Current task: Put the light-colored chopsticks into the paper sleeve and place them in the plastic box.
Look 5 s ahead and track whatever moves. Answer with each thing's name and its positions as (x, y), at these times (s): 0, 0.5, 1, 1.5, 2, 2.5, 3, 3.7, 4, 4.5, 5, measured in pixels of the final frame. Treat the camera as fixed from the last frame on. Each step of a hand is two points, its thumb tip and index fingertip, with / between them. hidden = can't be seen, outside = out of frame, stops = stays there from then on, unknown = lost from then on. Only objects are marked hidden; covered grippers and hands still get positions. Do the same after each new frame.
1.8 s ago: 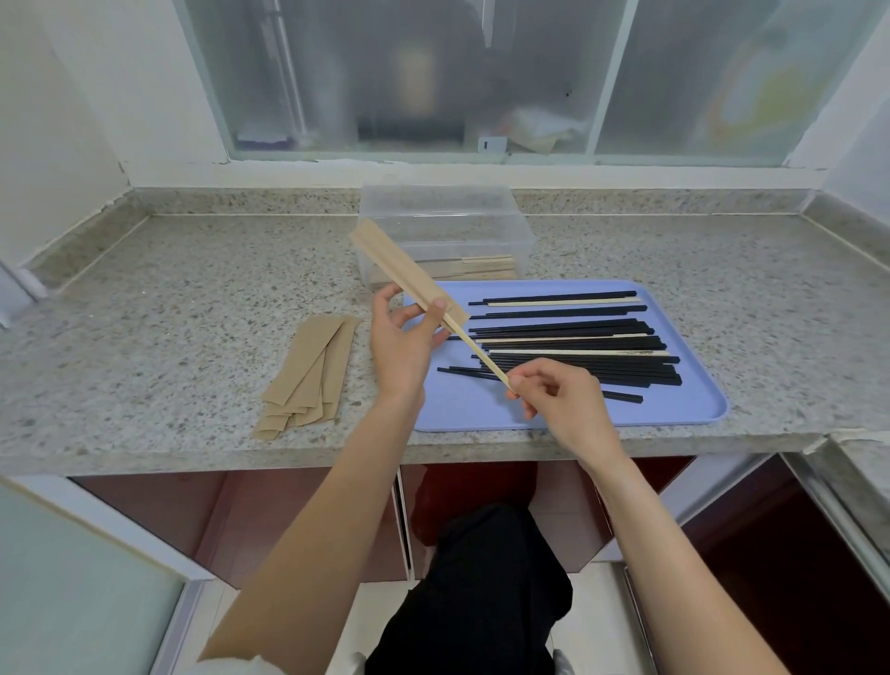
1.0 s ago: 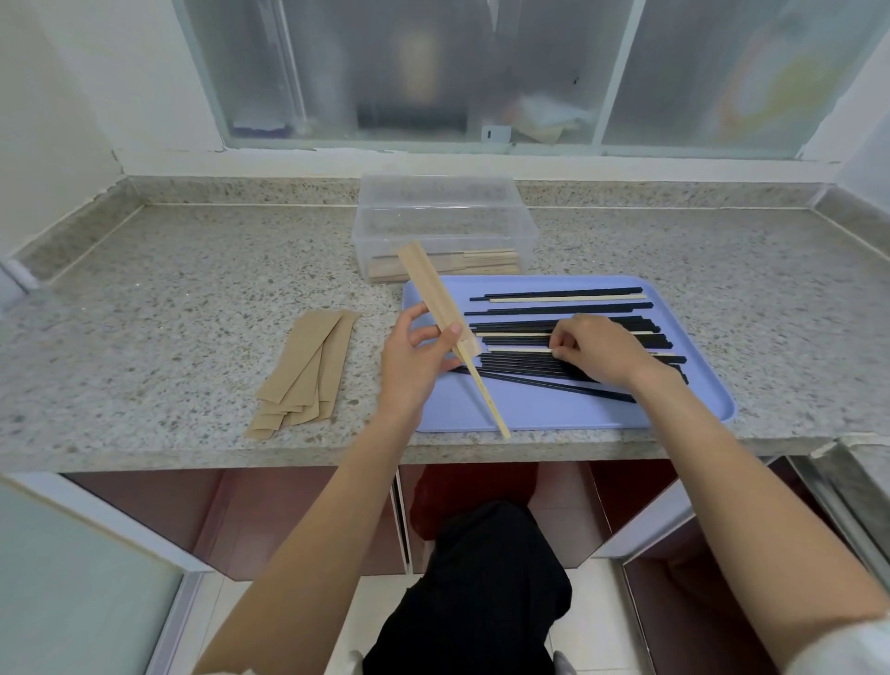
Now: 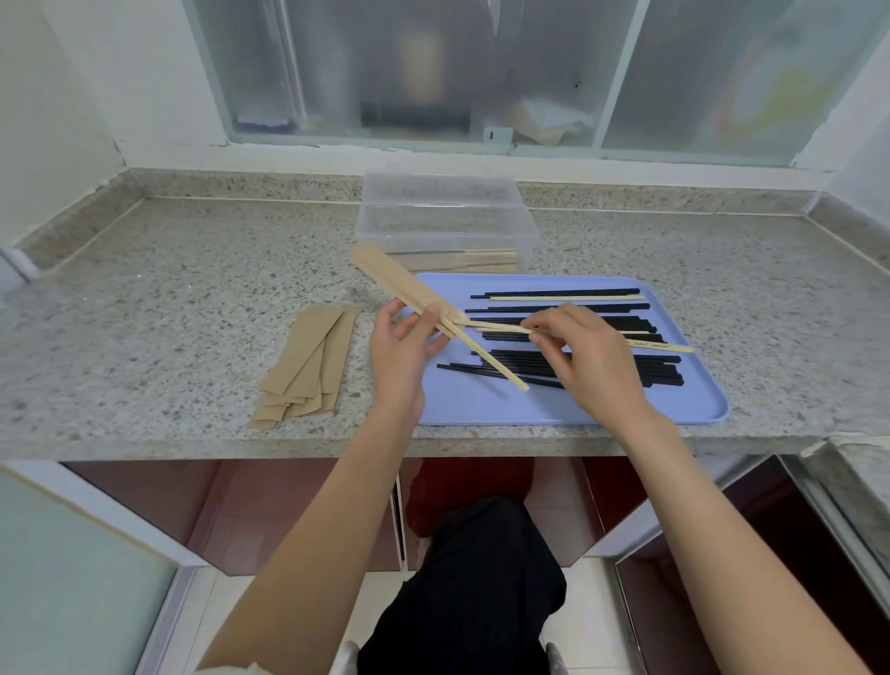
brown paper sleeve: (406, 287) (404, 293) (405, 299) (385, 298) (406, 304) (455, 261) (424, 241) (423, 260) stops
light wooden chopstick: (460, 335) (463, 336) (464, 339) (450, 322) (461, 326) (498, 273) (448, 226) (453, 253) hidden hidden hidden
light wooden chopstick: (577, 335) (585, 347) (587, 352) (522, 334) (468, 321) (501, 269) (448, 223) (453, 248) hidden hidden hidden
light wooden chopstick: (612, 333) (612, 333) (612, 333) (612, 333) (612, 333) (612, 333) (612, 333) (612, 333) (612, 333) (551, 333) (505, 320)
left hand: (435, 307)/(410, 297) (440, 314)/(418, 304) (444, 321)/(431, 312) (425, 306)/(413, 298) (450, 313)/(435, 309) (442, 282)/(448, 282) (397, 246)/(405, 229) (372, 289)/(376, 269) (319, 342)/(317, 321) (328, 357)/(321, 327) (322, 356)/(301, 312)
right hand: (536, 332)/(527, 324) (535, 334)/(526, 331) (535, 337)/(528, 332) (593, 349)/(619, 310) (512, 368)/(562, 303) (590, 289)/(575, 287) (519, 194)/(507, 201) (529, 319)/(520, 317) (527, 329)/(520, 331) (515, 325)/(512, 328) (479, 304)/(478, 302)

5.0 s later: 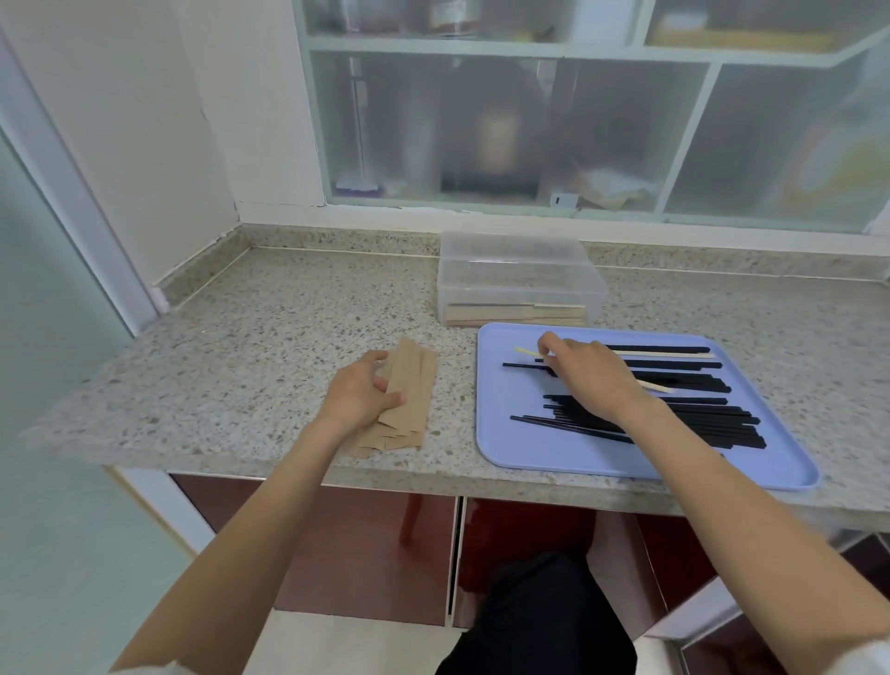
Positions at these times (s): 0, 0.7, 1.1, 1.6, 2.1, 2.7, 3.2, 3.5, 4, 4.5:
brown paper sleeve: (400, 379) (465, 333) (494, 318) (494, 316) (506, 318) (484, 325) (515, 345) (507, 344) (501, 336) (494, 336)
light wooden chopstick: (595, 370) (639, 388) (644, 400) (617, 417) (617, 418) (549, 371) (531, 367) (525, 364) (539, 384) (537, 376)
light wooden chopstick: (640, 355) (640, 355) (640, 355) (640, 355) (640, 355) (640, 355) (640, 355) (640, 355) (630, 357) (626, 341)
left hand: (407, 394)/(388, 353) (460, 311)/(493, 324) (496, 310)/(523, 303) (503, 305)/(536, 293) (532, 333)/(531, 325) (507, 337)/(506, 330) (539, 361)/(535, 354) (531, 359)/(526, 352) (520, 354)/(507, 344) (513, 350)/(504, 341)
right hand: (554, 355)/(553, 353) (569, 371)/(556, 362) (568, 381)/(559, 374) (560, 374)/(549, 370) (575, 371)/(572, 379) (621, 406)/(614, 411) (580, 399)/(577, 405) (566, 385)/(563, 392) (607, 346)/(605, 350) (598, 332)/(600, 334)

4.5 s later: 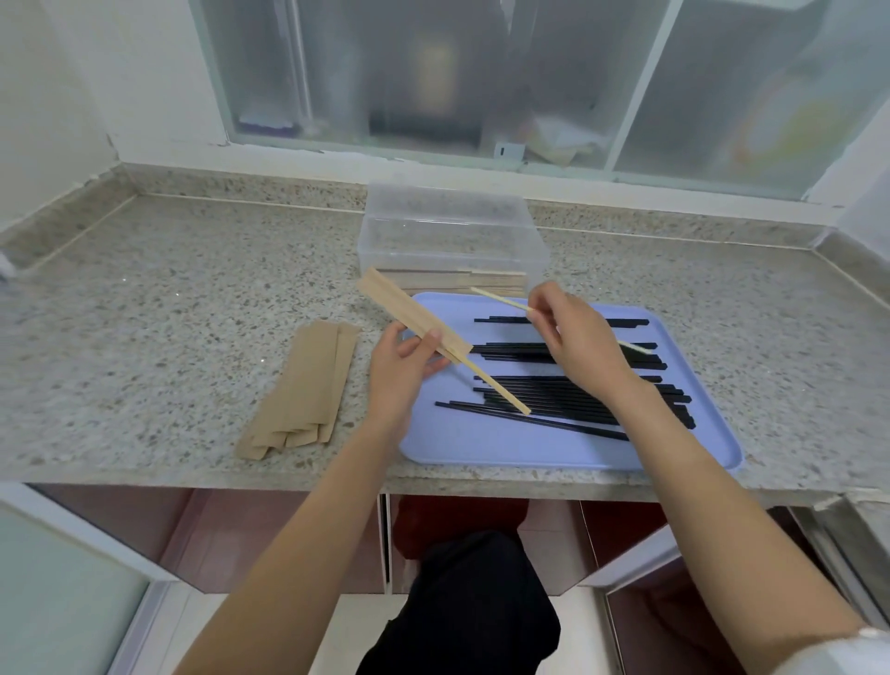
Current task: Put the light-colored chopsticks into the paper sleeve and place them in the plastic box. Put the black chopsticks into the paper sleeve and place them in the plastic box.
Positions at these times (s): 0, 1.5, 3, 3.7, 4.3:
brown paper sleeve: (414, 315) (380, 330) (454, 244) (426, 278) (426, 278)
light wooden chopstick: (463, 359) (439, 361) (493, 232) (461, 269) hidden
light wooden chopstick: (562, 320) (495, 376) (493, 228) (461, 265) hidden
left hand: (438, 330)/(429, 318) (415, 344)/(403, 341) (411, 250)/(413, 234) (388, 265)/(392, 248) (328, 399)/(302, 361)
right hand: (532, 309)/(535, 311) (601, 401)/(594, 376) (570, 215)/(561, 212) (507, 303)/(493, 301) (500, 399)/(491, 395)

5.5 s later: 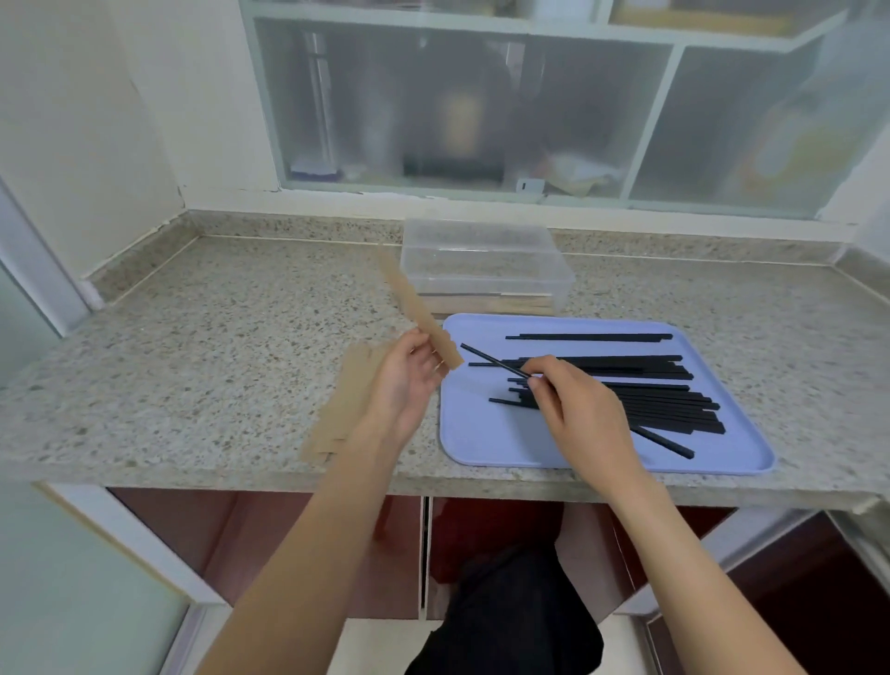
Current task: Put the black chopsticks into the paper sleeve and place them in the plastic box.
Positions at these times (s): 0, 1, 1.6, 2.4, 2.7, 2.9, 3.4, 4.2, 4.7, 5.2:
brown paper sleeve: (419, 309) (422, 314) (423, 302) (431, 309) (454, 298) (476, 307) (484, 313) (457, 331) (449, 334) (467, 351)
black chopstick: (577, 401) (563, 409) (593, 403) (576, 412) (510, 367) (496, 341) (501, 348) (503, 372) (498, 382) (506, 406)
left hand: (429, 336)/(435, 334) (439, 307)/(471, 289) (450, 301)/(484, 285) (490, 315)/(522, 311) (505, 318)/(537, 315) (526, 337)/(558, 338) (503, 338)/(505, 336) (483, 346)/(484, 354) (468, 345)/(474, 348) (485, 368)/(489, 369)
right hand: (533, 377)/(526, 370) (524, 383)/(516, 381) (547, 379)/(539, 376) (542, 386)/(537, 379) (541, 393)/(535, 393) (540, 389)/(529, 390) (544, 385)/(549, 389) (572, 415)/(566, 417) (572, 397)/(563, 392) (576, 405)/(576, 406)

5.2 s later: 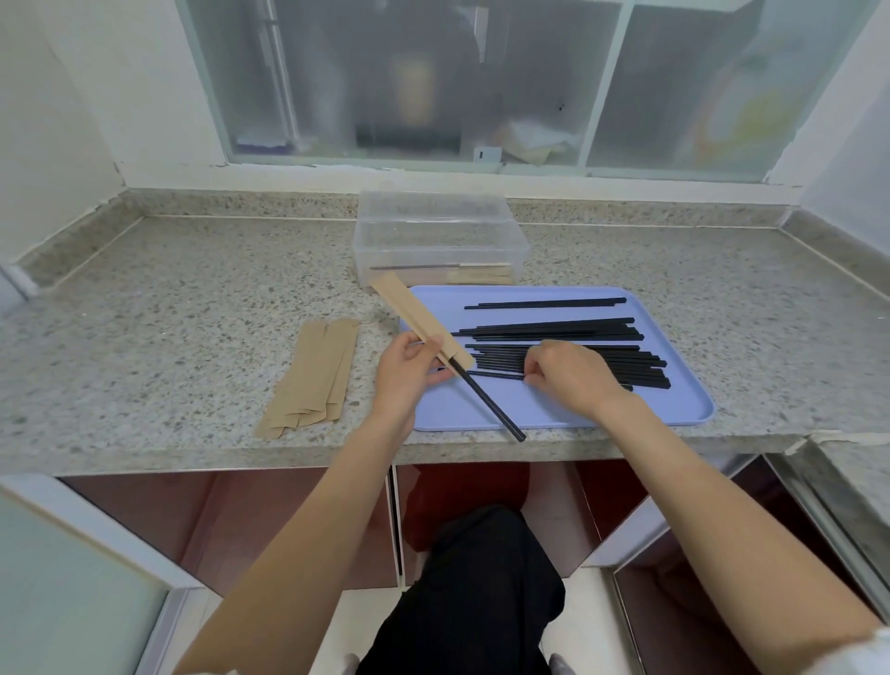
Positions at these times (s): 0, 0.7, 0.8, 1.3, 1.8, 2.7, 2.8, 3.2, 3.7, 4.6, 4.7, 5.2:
brown paper sleeve: (423, 323) (375, 307) (380, 307) (364, 302) (381, 307) (414, 250) (415, 273) stops
black chopstick: (463, 374) (430, 340) (436, 341) (430, 330) (443, 325) (449, 245) (455, 275) stops
black chopstick: (549, 380) (530, 348) (529, 347) (492, 346) (448, 321) (449, 241) (456, 272) stops
brown paper sleeve: hidden hidden hidden hidden (308, 369) (308, 369) (308, 369) (308, 369) (308, 369) (300, 354) (298, 353) (341, 301)
black chopstick: hidden hidden hidden hidden hidden (521, 325) (521, 325) (521, 325) (528, 327) (516, 380) (518, 380) (518, 390)
left hand: (437, 336)/(441, 337) (394, 317)/(397, 315) (400, 318)/(402, 317) (389, 307)/(389, 307) (407, 309)/(407, 312) (397, 261)/(400, 243) (395, 267)/(399, 239) (395, 284)/(398, 263) (330, 375)/(304, 348) (341, 371)/(315, 350) (336, 372)/(320, 353) (354, 316)/(365, 319)
right hand: (529, 369)/(530, 370) (527, 348)/(525, 345) (520, 348)/(517, 347) (564, 346)/(574, 321) (494, 362)/(532, 314) (504, 215)/(491, 221) (500, 223)/(493, 228) (478, 313)/(472, 312) (499, 354)/(482, 345) (468, 371)/(449, 357) stops

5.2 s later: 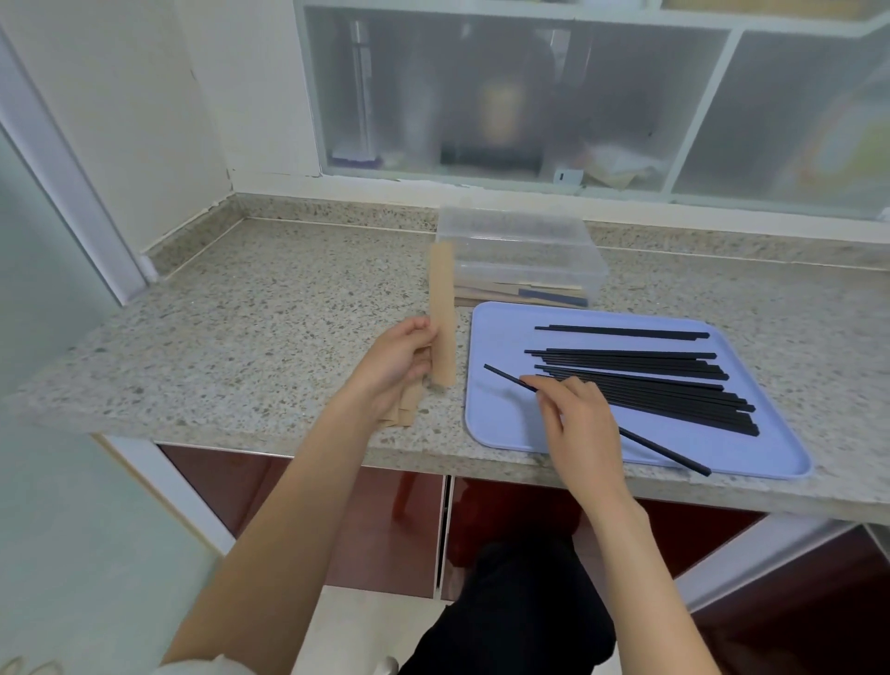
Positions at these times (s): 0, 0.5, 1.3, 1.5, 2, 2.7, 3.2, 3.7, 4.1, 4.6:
brown paper sleeve: (442, 315) (441, 325) (430, 310) (433, 307) (446, 308) (472, 314) (444, 318) (512, 340) (517, 334) (518, 325)
black chopstick: (598, 419) (583, 430) (566, 432) (598, 425) (562, 431) (573, 434) (548, 394) (531, 376) (546, 378) (543, 374)
left hand: (436, 327)/(447, 331) (430, 312)/(478, 311) (439, 303)/(471, 290) (450, 303)/(481, 291) (465, 304)/(493, 293) (502, 343)/(517, 339) (470, 335)/(480, 326) (528, 364)/(536, 359) (525, 350)/(514, 340) (524, 344)/(501, 331)
right hand: (543, 394)/(525, 375) (524, 402)/(513, 395) (519, 391)/(505, 387) (533, 388)/(522, 381) (521, 383)/(510, 377) (530, 377)/(539, 371) (609, 430)/(598, 427) (587, 422)/(578, 417) (636, 389)/(629, 384) (642, 400)/(638, 402)

